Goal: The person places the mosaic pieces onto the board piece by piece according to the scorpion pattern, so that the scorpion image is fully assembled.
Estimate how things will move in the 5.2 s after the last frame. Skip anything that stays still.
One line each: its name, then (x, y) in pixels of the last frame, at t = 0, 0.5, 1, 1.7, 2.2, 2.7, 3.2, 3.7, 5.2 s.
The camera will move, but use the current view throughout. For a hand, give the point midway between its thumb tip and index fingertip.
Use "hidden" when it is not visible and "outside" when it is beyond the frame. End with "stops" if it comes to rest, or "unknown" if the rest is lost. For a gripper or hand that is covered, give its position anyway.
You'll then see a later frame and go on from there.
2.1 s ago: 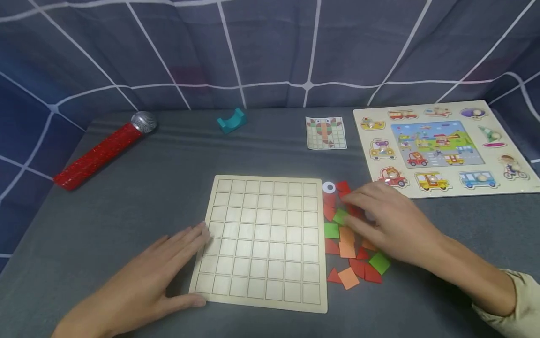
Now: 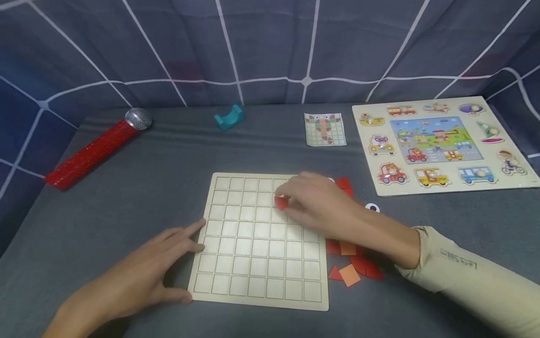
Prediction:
red quarter-circle tile: (281, 202) (228, 200) (220, 195) stops
right hand: (280, 205) (224, 201) (217, 197) (218, 199) (230, 199) (266, 185) (321, 202) (327, 202) (309, 194)

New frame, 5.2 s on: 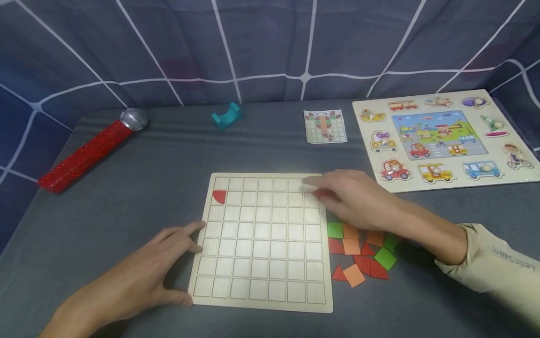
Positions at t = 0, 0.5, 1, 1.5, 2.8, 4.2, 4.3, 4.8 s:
red quarter-circle tile: hidden (300, 189) (269, 186) (237, 182) stops
right hand: (310, 193) (293, 192) (262, 189) (230, 184) (231, 183) (238, 180) (243, 178) (294, 196)

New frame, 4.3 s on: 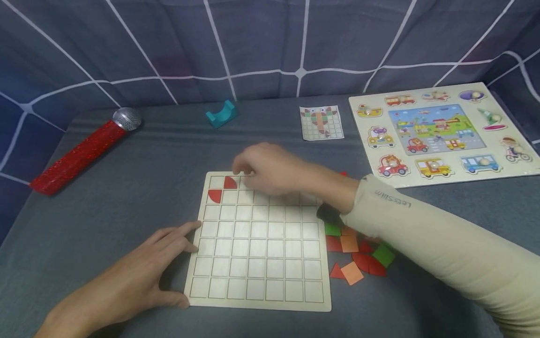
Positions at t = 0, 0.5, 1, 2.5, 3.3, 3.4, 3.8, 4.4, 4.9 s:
green square tile: hidden hidden (342, 209) (343, 210) (293, 205) (280, 204) (247, 196) (228, 196) (227, 197)
left hand: (193, 283) (193, 283) (193, 283) (192, 283) (196, 276) (195, 276) (196, 272) (191, 281) (192, 281)
right hand: (238, 177) (291, 194) (334, 208) (339, 218) (294, 209) (280, 207) (244, 201) (229, 201) (230, 200)

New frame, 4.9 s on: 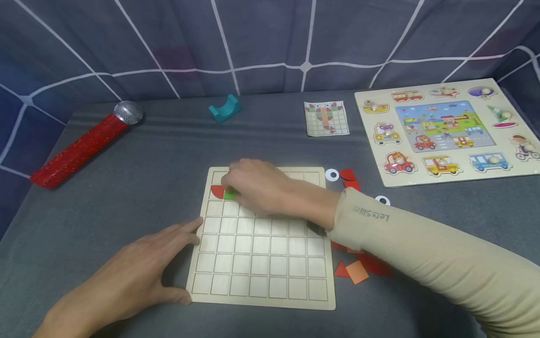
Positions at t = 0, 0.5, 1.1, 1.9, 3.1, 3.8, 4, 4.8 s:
round white eye tile: (332, 175) (332, 175) (332, 175) hidden (332, 184) (332, 184) (327, 183) (269, 181)
right hand: (233, 196) (237, 196) (252, 190) (323, 193) (326, 185) (327, 187) (322, 186) (265, 181)

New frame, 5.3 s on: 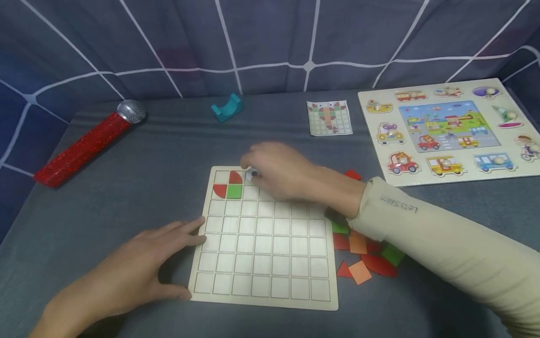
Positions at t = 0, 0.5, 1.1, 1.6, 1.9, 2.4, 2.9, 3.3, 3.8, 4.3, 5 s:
red quarter-circle tile: hidden hidden hidden hidden hidden hidden hidden hidden (371, 203) (370, 206) (361, 195)
right hand: (247, 175) (247, 179) (247, 179) (250, 178) (258, 182) (309, 199) (341, 214) (350, 223) (369, 211) (365, 214) (356, 202)

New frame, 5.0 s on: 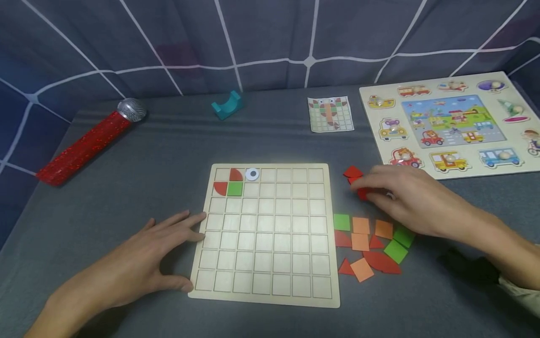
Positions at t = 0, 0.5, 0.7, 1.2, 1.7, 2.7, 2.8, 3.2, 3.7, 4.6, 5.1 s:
red quarter-circle tile: (363, 192) (323, 192) (302, 192) (263, 189) (250, 189) stops
right hand: (357, 200) (318, 197) (300, 198) (259, 190) (249, 193) (252, 194) (251, 193) (250, 192) (253, 192) (285, 199) (326, 217)

